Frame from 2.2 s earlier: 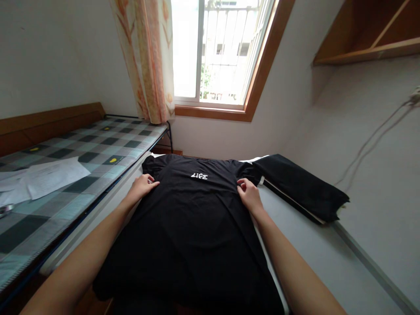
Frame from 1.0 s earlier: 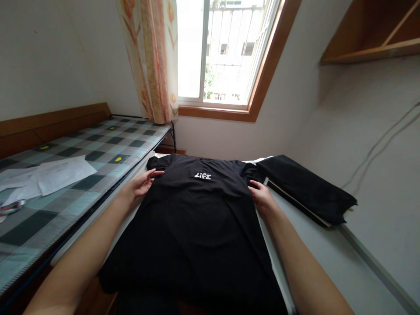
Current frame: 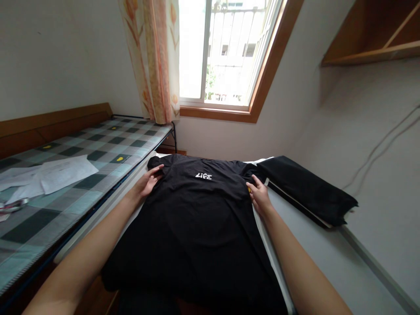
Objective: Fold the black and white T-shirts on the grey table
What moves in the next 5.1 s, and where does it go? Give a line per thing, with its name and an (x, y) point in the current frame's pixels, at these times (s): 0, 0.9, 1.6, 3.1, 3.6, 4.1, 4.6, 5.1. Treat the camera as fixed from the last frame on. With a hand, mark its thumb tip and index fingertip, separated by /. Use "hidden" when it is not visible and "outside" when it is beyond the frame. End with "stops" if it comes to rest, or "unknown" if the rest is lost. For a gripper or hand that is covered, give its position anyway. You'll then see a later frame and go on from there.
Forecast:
left hand: (159, 169)/(161, 164) (156, 179)/(156, 174) (153, 176)/(153, 175) (150, 177)/(151, 176) (147, 171)/(146, 169) (151, 175)/(150, 174) (147, 174)/(146, 176) (150, 176)/(144, 176)
right hand: (246, 183)/(247, 175) (250, 189)/(248, 185) (252, 185)/(250, 189) (260, 190)/(261, 193) (264, 185)/(266, 186) (263, 191)/(263, 187) (264, 189)/(264, 187) (267, 189)/(267, 190)

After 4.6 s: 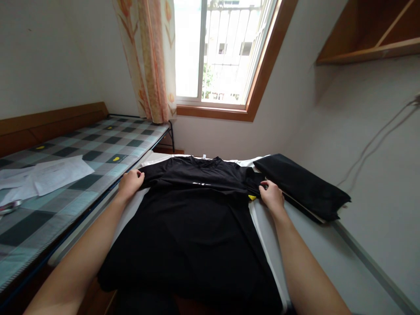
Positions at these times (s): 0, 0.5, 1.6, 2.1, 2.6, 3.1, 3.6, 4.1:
left hand: (144, 174)/(142, 176) (146, 176)/(141, 176) (141, 172)/(142, 170) (146, 172)/(144, 165) unknown
right hand: (261, 187)/(261, 185) (263, 186)/(264, 187) (263, 185)/(267, 186) (265, 179)/(265, 180) (268, 183)/(272, 174) (266, 182)/(267, 174) (266, 184)/(269, 172) (263, 184)/(268, 175)

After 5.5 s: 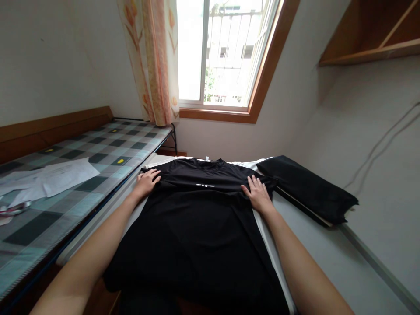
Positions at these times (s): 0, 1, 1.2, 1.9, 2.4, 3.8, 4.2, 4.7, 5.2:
left hand: (159, 176)/(160, 171) (177, 162)/(178, 162) (187, 160)/(188, 160) (193, 160)/(192, 160) (195, 154)/(195, 153) (189, 191)/(190, 178) (185, 188)/(186, 183) (162, 202)/(163, 196) (148, 215)/(145, 210)
right hand: (243, 185)/(249, 177) (235, 172)/(233, 171) (228, 167)/(226, 166) (222, 164)/(221, 160) (226, 157)/(225, 156) (224, 184)/(227, 175) (230, 190)/(231, 182) (244, 213)/(248, 202) (249, 231)/(258, 234)

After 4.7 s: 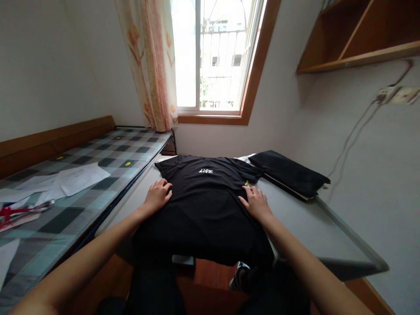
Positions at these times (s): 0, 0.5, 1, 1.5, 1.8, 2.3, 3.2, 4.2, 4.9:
black T-shirt with white lettering: (205, 192) (204, 191) (204, 193) (203, 194) (203, 195) (203, 198) (202, 202) (202, 202) (205, 198)
left hand: (171, 191)/(172, 187) (161, 201)/(157, 199) (160, 200)/(157, 198) (150, 229)/(148, 219) (143, 249)/(146, 238) (138, 267)/(149, 244) (130, 259)/(137, 254) (122, 257)/(128, 261) (192, 194)/(195, 189)
right hand: (240, 196)/(243, 187) (245, 209)/(252, 211) (247, 212)/(252, 205) (263, 245)/(261, 216) (267, 258)/(260, 256) (267, 283)/(258, 255) (277, 277)/(275, 277) (285, 285)/(280, 282) (234, 207)/(230, 206)

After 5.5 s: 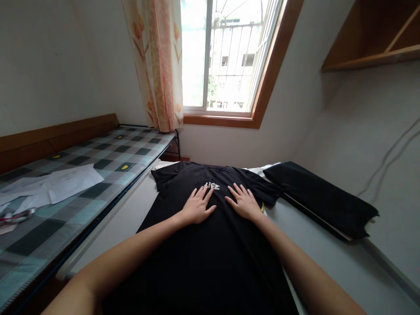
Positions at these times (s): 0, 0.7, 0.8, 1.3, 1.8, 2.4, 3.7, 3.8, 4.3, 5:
left hand: (216, 207)/(213, 189) (168, 176)/(167, 170) (156, 175)/(154, 171) (160, 177)/(154, 179) (162, 175)/(155, 171) (160, 177)/(161, 174) (187, 157)/(188, 147) (201, 164)/(205, 154) (199, 186)/(201, 180) (189, 190)/(190, 185)
right hand: (226, 198)/(228, 187) (253, 187)/(253, 182) (263, 185)/(266, 182) (268, 188)/(269, 189) (268, 191)/(267, 189) (267, 192)/(266, 189) (267, 192)/(265, 190) (266, 192)/(264, 190) (268, 191)/(265, 190) (215, 176)/(223, 176)

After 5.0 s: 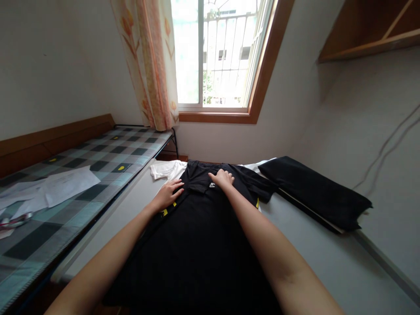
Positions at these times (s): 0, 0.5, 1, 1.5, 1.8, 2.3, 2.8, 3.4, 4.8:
black T-shirt with white lettering: (203, 218) (204, 217) (205, 219) (203, 217) (203, 217) (205, 215) (206, 215) (206, 218) (214, 222)
left hand: (183, 189)/(185, 184) (183, 190)/(185, 184) (184, 193)/(185, 186) (189, 171)/(190, 168) (194, 163)/(193, 160) (196, 163)/(195, 163) (194, 167)/(194, 163) (172, 223)/(171, 215) outside
right hand: (209, 173)/(218, 174) (217, 169)/(217, 168) (215, 173)/(216, 176) (210, 175)/(214, 182) (211, 180)/(213, 183) (214, 178)/(215, 181) (216, 177)/(218, 179) (216, 176)/(217, 177) (219, 176)/(217, 166)

